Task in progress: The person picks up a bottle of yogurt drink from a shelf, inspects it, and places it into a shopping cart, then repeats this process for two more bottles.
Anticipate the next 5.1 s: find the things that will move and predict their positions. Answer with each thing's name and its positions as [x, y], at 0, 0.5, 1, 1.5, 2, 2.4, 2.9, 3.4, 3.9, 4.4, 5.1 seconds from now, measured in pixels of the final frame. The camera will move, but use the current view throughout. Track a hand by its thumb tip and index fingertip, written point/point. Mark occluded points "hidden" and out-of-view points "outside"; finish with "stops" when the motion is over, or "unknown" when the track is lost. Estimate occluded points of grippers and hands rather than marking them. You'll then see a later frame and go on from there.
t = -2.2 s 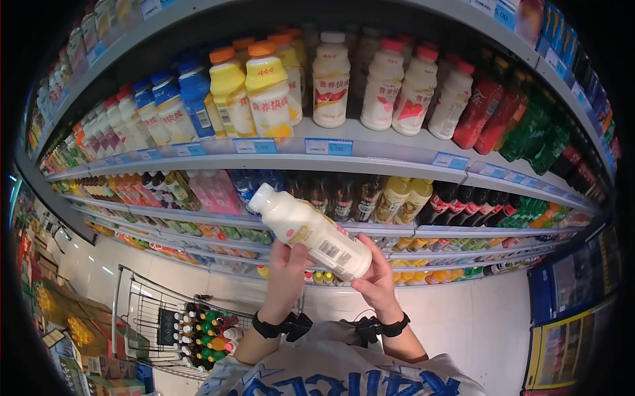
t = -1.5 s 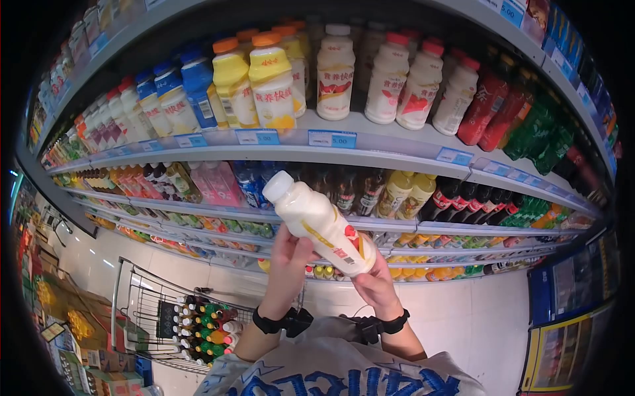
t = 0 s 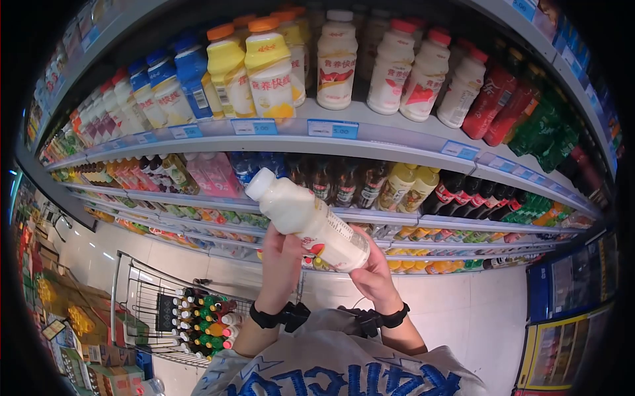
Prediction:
white yogurt drink bottle with white cap: [311, 221] [321, 221] [316, 226] [313, 221] [319, 223] [309, 221] [327, 230] [349, 251] [353, 242] [373, 246] [337, 285]
left hand: [294, 233]/[294, 210] [303, 242]/[298, 210] [295, 237]/[293, 214] [296, 229]/[292, 208] [288, 227]/[292, 207] [289, 225]/[285, 204] [304, 240]/[309, 205] [338, 271]/[329, 217] [330, 217]/[331, 190] [348, 227]/[359, 217] [308, 266]/[311, 252]
right hand: [359, 266]/[350, 228] [383, 265]/[347, 234] [388, 247]/[340, 236] [360, 268]/[352, 230] [376, 263]/[339, 240] [339, 281]/[344, 232] [336, 284]/[330, 238] [350, 285]/[341, 243] [370, 303]/[381, 240] [394, 293]/[401, 227] [369, 319]/[354, 270]

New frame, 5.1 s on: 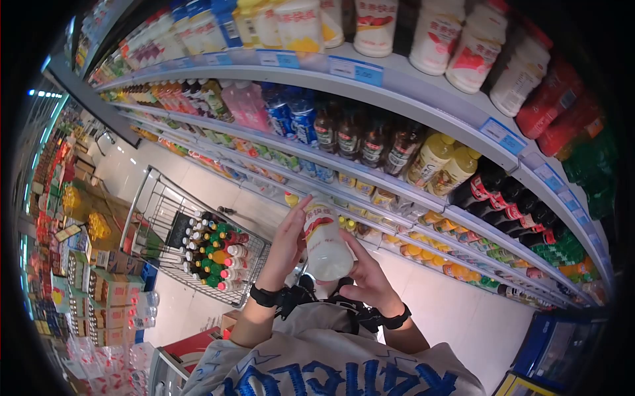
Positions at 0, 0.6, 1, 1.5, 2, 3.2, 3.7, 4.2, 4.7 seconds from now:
white yogurt drink bottle with white cap: [325, 242] [205, 275] [172, 283] [197, 257] [223, 239] [213, 223] stops
wire shopping cart: [198, 241] [198, 241] [198, 241] [198, 241] [198, 241] [198, 241] [195, 246] [185, 240] [169, 225]
left hand: [300, 211]/[312, 198] [170, 267]/[179, 257] [170, 287]/[163, 280] [204, 263]/[196, 254] [227, 246]/[223, 243] [225, 261]/[228, 265] [236, 303]/[235, 312] [231, 298]/[229, 304] [214, 286]/[211, 284]
right hand: [338, 290]/[344, 231] [230, 290]/[228, 269] [204, 283]/[208, 286] [209, 248]/[204, 254] [238, 238]/[236, 243] [236, 251]/[239, 251] [260, 269]/[250, 256] [258, 266]/[246, 250] [241, 255]/[230, 241]

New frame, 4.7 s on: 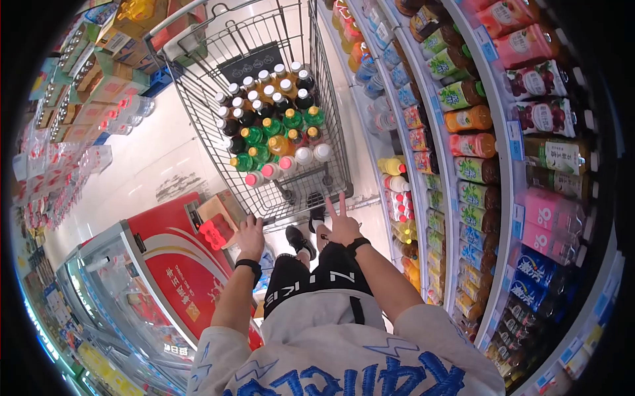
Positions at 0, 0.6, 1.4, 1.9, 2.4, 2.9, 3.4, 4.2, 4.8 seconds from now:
wire shopping cart: [265, 107] [264, 93] [300, 112] stops
left hand: [262, 229]/[259, 223] [279, 226]/[261, 202] [321, 245]/[319, 224] [477, 344]/[489, 326] unknown
right hand: [331, 232]/[331, 199] [324, 210]/[337, 176] [387, 289]/[384, 281] [478, 356]/[484, 345] unknown

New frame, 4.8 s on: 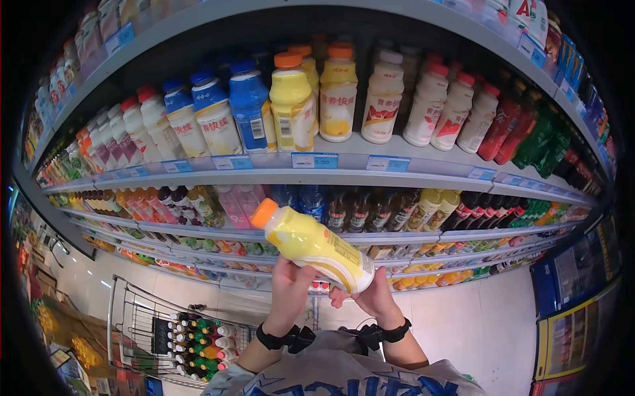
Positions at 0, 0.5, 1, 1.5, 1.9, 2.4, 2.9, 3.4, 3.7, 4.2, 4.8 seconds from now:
left hand: [312, 265]/[305, 243] [318, 264]/[299, 234] [321, 278]/[307, 243] [310, 262]/[299, 241] [319, 268]/[301, 236] [313, 263]/[301, 237] [321, 262]/[312, 240] [332, 291]/[322, 253] [325, 269]/[308, 239] [326, 288]/[315, 250] [299, 271]/[298, 244]
right hand: [379, 269]/[337, 265] [365, 284]/[350, 251] [375, 272]/[337, 257] [363, 279]/[354, 245] [381, 274]/[343, 259] [376, 267]/[340, 257] [360, 279]/[350, 248] [378, 273]/[337, 263] [357, 285]/[354, 245] [380, 273]/[339, 263] [320, 309]/[332, 265]

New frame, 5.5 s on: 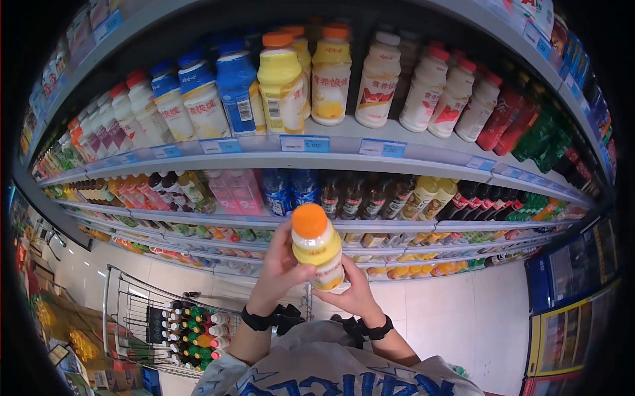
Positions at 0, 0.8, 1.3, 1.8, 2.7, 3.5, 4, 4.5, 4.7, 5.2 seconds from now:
yellow yogurt drink bottle with orange cap: [317, 247] [339, 254] [334, 265] [268, 312] [205, 376] [234, 366] [239, 366] [241, 368] [232, 369] [233, 370]
left hand: [316, 269]/[305, 218] [316, 224]/[341, 227] [310, 238]/[336, 239] [231, 307]/[238, 296] [199, 391]/[180, 384] [219, 371]/[207, 370] [225, 370]/[217, 372] [225, 371]/[219, 373] [221, 373]/[219, 372] [218, 386]/[216, 383]
right hand: [317, 291]/[331, 250] [345, 285]/[366, 245] [354, 293]/[366, 253] [299, 345]/[283, 305] [201, 378]/[201, 380] [217, 365]/[221, 369] [220, 365]/[225, 368] [225, 362]/[230, 366] [225, 359]/[231, 361] [221, 350]/[224, 349]

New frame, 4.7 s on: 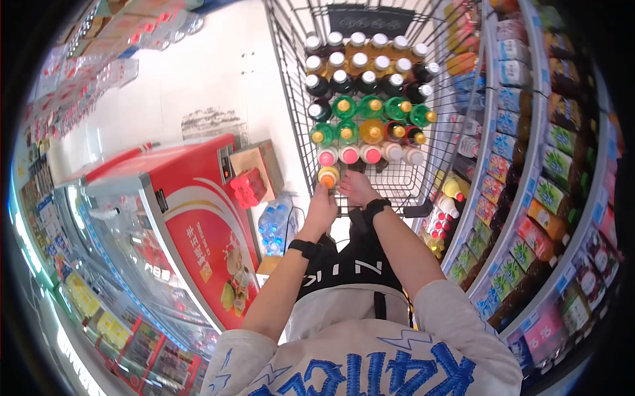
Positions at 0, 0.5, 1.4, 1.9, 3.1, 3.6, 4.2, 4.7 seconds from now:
left hand: [332, 197]/[326, 183] [311, 221]/[313, 206] [443, 370]/[451, 361] outside unknown
right hand: [346, 169]/[342, 171] [389, 226]/[385, 216] [444, 376]/[449, 366] outside unknown

